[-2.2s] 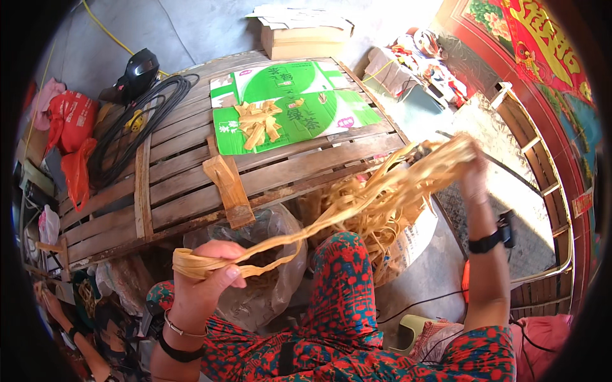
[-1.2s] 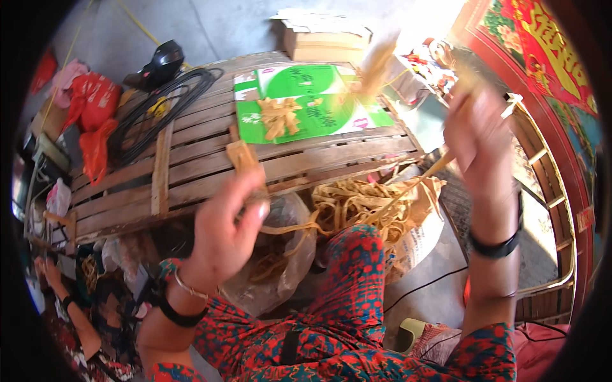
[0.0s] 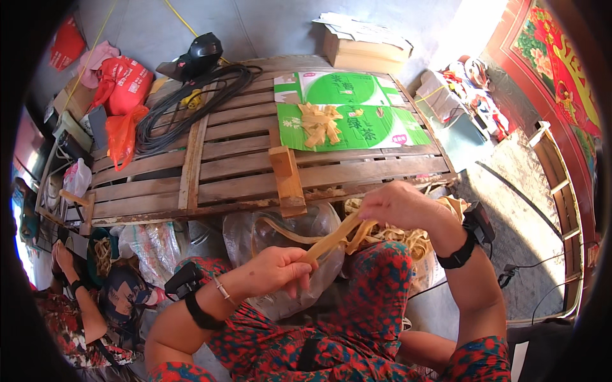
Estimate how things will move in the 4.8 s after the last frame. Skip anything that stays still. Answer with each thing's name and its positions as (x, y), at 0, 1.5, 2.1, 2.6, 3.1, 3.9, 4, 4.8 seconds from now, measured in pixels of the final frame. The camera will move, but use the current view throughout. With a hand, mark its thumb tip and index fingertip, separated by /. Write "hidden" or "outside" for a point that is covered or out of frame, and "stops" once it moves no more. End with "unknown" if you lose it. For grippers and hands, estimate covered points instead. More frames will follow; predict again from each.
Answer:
long wide tofu skin strip: (333, 239) (286, 200) (279, 199) (291, 194) (287, 233) (279, 204) (282, 210) (287, 197)
bunch of tofu skin knots: hidden hidden hidden (261, 196) (272, 216) hidden hidden (254, 197)
left hand: (310, 267)/(315, 272) (289, 199)/(286, 192) (265, 189)/(264, 188) (278, 192)/(277, 192) (292, 214)/(297, 219) (282, 207)/(277, 196) (282, 212)/(283, 206) (271, 192)/(273, 194)
right hand: (366, 215)/(372, 214) (296, 194)/(297, 199) (294, 192)/(297, 223) (298, 190)/(305, 197) (284, 205)/(276, 195) (289, 197)/(287, 202) (286, 203)/(286, 208) (297, 191)/(300, 198)

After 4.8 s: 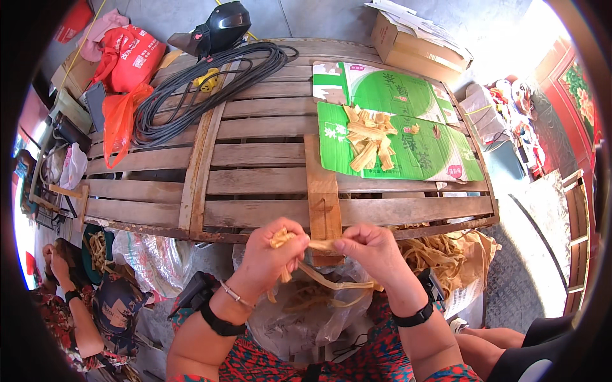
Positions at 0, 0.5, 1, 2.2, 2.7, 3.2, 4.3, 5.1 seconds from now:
long wide tofu skin strip: (323, 245) (384, 264) (302, 275) (313, 249) (339, 227) (478, 260) (322, 276) (310, 259)
bunch of tofu skin knots: (280, 242) (280, 268) (291, 292) (278, 265) (294, 244) (288, 234) (308, 292) (268, 272)
left hand: (304, 239)/(305, 238) (302, 251)/(308, 250) (323, 296)/(329, 270) (298, 241)/(303, 235) (307, 228)/(306, 226) (304, 221)/(310, 212) (328, 285)/(336, 263) (290, 245)/(297, 242)
right hand: (337, 239)/(339, 245) (312, 266)/(309, 258) (303, 276)/(310, 290) (329, 254)/(323, 267) (343, 227)/(354, 231) (581, 247)/(558, 264) (315, 274)/(316, 280) (333, 257)/(327, 283)

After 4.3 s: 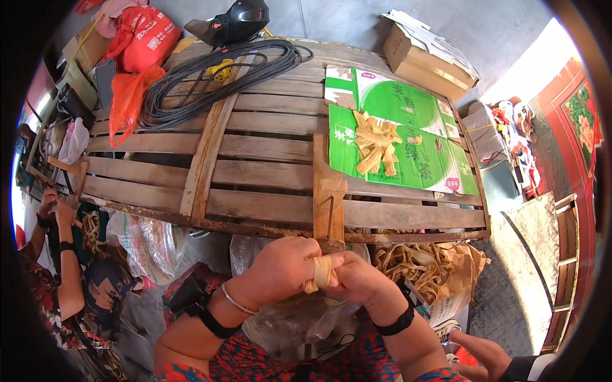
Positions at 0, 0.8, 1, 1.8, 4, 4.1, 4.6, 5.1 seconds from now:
long wide tofu skin strip: (323, 270) (315, 253) (305, 249) (386, 217) (532, 353) hidden (420, 273) (396, 253)
bunch of tofu skin knots: (309, 286) (274, 262) (283, 263) (284, 244) hidden hidden (351, 366) (297, 329)
left hand: (329, 280)/(339, 259) (298, 237)/(304, 235) (311, 258)/(312, 249) (301, 223)/(304, 218) unknown
right hand: (316, 268)/(316, 275) (336, 253)/(327, 278) (320, 259)/(319, 276) (384, 222)/(395, 230) (541, 316)/(541, 309) unknown

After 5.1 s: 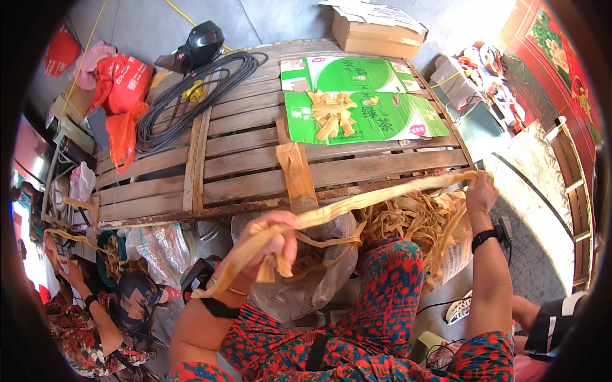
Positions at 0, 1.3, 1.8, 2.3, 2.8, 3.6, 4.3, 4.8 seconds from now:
long wide tofu skin strip: (368, 199) (302, 206) (303, 228) (294, 208) (294, 219) (302, 191) (304, 228) (293, 210)
bunch of tofu skin knots: (274, 265) (280, 232) (283, 247) (286, 223) (269, 228) (280, 208) (284, 247) (285, 225)
left hand: (275, 238)/(293, 220) (291, 203)/(300, 204) (318, 247)/(333, 228) (298, 212)/(298, 192) (285, 210)/(289, 208) (286, 191)/(287, 188) (310, 244)/(321, 234) (295, 218)/(294, 205)
right hand: (476, 177)/(480, 174) (309, 203)/(313, 201) (302, 201)/(312, 213) (306, 203)/(306, 205) (299, 211)/(302, 237) (312, 184)/(317, 190) (307, 203)/(307, 211) (301, 206)/(298, 207)

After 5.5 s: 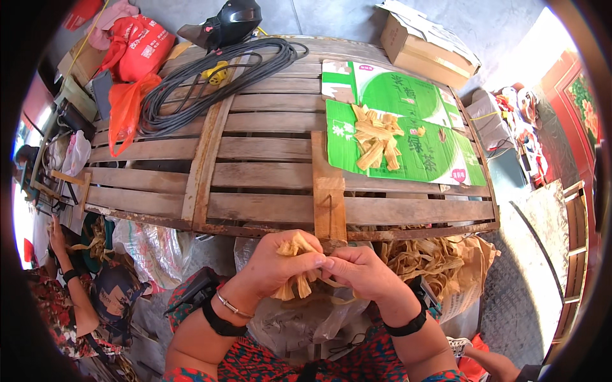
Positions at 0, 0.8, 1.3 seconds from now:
long wide tofu skin strip: (316, 267) (319, 283) (332, 276)
bunch of tofu skin knots: (293, 267) (302, 275) (316, 292)
left hand: (318, 257)/(319, 247) (326, 257)/(328, 261) (331, 280)/(339, 260)
right hand: (327, 258)/(326, 274) (325, 263)/(324, 256) (327, 270)/(325, 279)

